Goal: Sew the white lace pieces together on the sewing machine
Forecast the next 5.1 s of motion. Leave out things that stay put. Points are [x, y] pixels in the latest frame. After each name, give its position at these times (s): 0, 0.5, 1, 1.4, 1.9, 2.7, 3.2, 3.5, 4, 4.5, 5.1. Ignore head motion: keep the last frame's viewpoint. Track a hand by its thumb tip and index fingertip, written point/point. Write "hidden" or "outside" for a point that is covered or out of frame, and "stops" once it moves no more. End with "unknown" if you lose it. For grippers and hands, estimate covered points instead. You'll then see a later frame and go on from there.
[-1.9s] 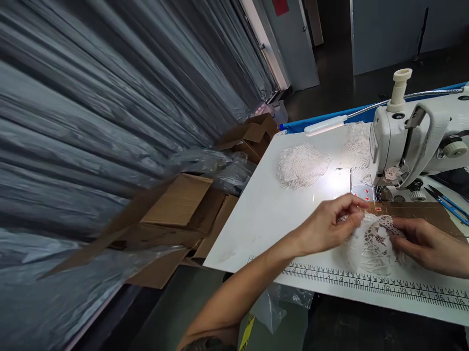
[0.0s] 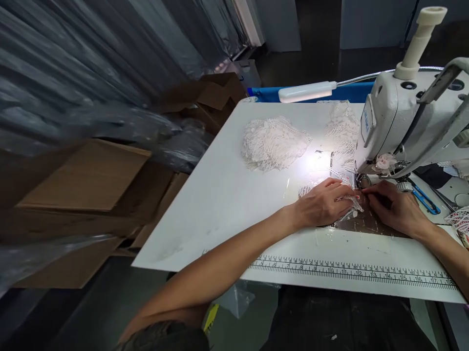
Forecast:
left hand: [351, 203]/[349, 207] [350, 201]/[351, 205] [352, 204]/[351, 208] [352, 204]/[350, 207] [349, 205]/[349, 204] [353, 208]/[353, 194] [351, 201]/[353, 196] [351, 200]/[353, 195] [350, 198]/[354, 193] [350, 197]/[354, 194] [349, 197]/[351, 196]
right hand: [370, 195]/[363, 191] [365, 203]/[355, 193] [372, 200]/[358, 193] [374, 200]/[360, 194] [368, 212]/[353, 207] [368, 211]/[354, 207] [374, 209]/[361, 203] [371, 211]/[356, 205] [370, 206]/[356, 203] [370, 206]/[357, 206] [373, 204]/[354, 200]

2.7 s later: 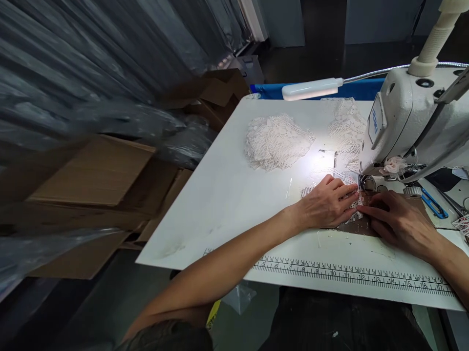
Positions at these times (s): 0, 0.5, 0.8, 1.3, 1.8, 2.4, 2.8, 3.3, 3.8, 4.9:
white lace piece: [341, 201] [342, 202] [341, 201] [340, 199] [343, 195] [342, 194] [342, 193] [339, 193] [339, 195] [344, 184]
left hand: [358, 210]/[357, 196] [355, 203]/[357, 197] [355, 202]/[358, 197] [355, 200]/[359, 195] [355, 199]/[358, 195] [354, 199]/[356, 197] [354, 198]/[358, 192] [354, 197]/[360, 192] [353, 196]/[355, 193] [355, 183]/[352, 176]
right hand: [374, 214]/[358, 209] [379, 212]/[365, 204] [376, 214]/[361, 207] [375, 209]/[360, 205] [376, 209]/[362, 208] [379, 206]/[359, 201] [375, 209]/[358, 202] [373, 209]/[357, 202] [373, 208]/[356, 200] [388, 194]/[379, 191]

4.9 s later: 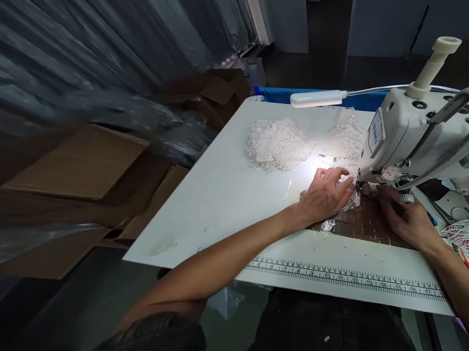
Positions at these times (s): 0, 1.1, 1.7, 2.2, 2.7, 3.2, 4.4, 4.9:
white lace piece: [341, 189] [345, 183] [345, 185] [345, 181] [345, 173] [338, 171] [339, 186] [346, 188]
blue thread snips: [429, 217] [429, 217] [429, 217] [424, 209] [423, 198] [367, 193] hidden hidden
left hand: [352, 188]/[350, 181] [357, 198]/[353, 201] [351, 202]/[351, 204] [346, 201]/[351, 210] [359, 198]/[357, 186] [358, 192]/[354, 178] [351, 196]/[342, 192] [354, 200]/[354, 200]
right hand: [383, 201]/[375, 197] [377, 207]/[369, 202] [381, 204]/[368, 197] [411, 205]/[412, 201] [427, 207]/[427, 210] [368, 196]/[374, 204] [369, 211]/[369, 211] [379, 194]/[372, 194]

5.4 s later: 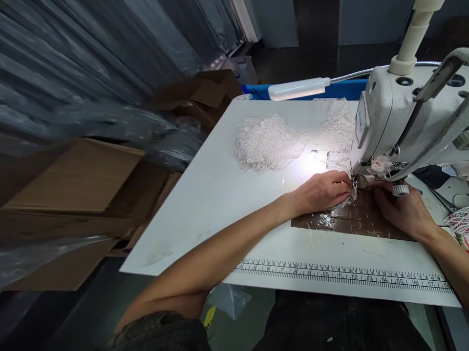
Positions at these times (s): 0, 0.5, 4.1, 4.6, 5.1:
white lace piece: [340, 181] [339, 181] [337, 168] stops
white lace piece: hidden hidden [272, 148] [309, 212] [304, 216]
left hand: [351, 192]/[348, 194] [349, 192]/[346, 196] [284, 159]/[282, 164] [315, 187]/[308, 184] [321, 196]/[319, 195]
right hand: [377, 190]/[371, 193] [368, 200]/[353, 192] unknown

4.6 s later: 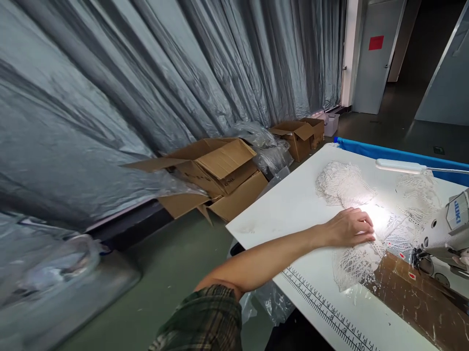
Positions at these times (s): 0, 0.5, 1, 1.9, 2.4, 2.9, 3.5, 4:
white lace piece: [361, 261] [360, 263] [372, 278] [376, 281] [378, 281] [376, 280] [378, 285] [393, 293]
stack of white lace pieces: [342, 184] [342, 184] [342, 184] [341, 181] [343, 166] [337, 181] [342, 203] [346, 195]
left hand: [374, 240]/[368, 233] [384, 253]/[379, 250] [369, 213]/[366, 203] [355, 205]/[356, 195] [342, 153]/[349, 147] [358, 188]/[355, 179] [353, 202]/[354, 187] [352, 194]/[355, 177]

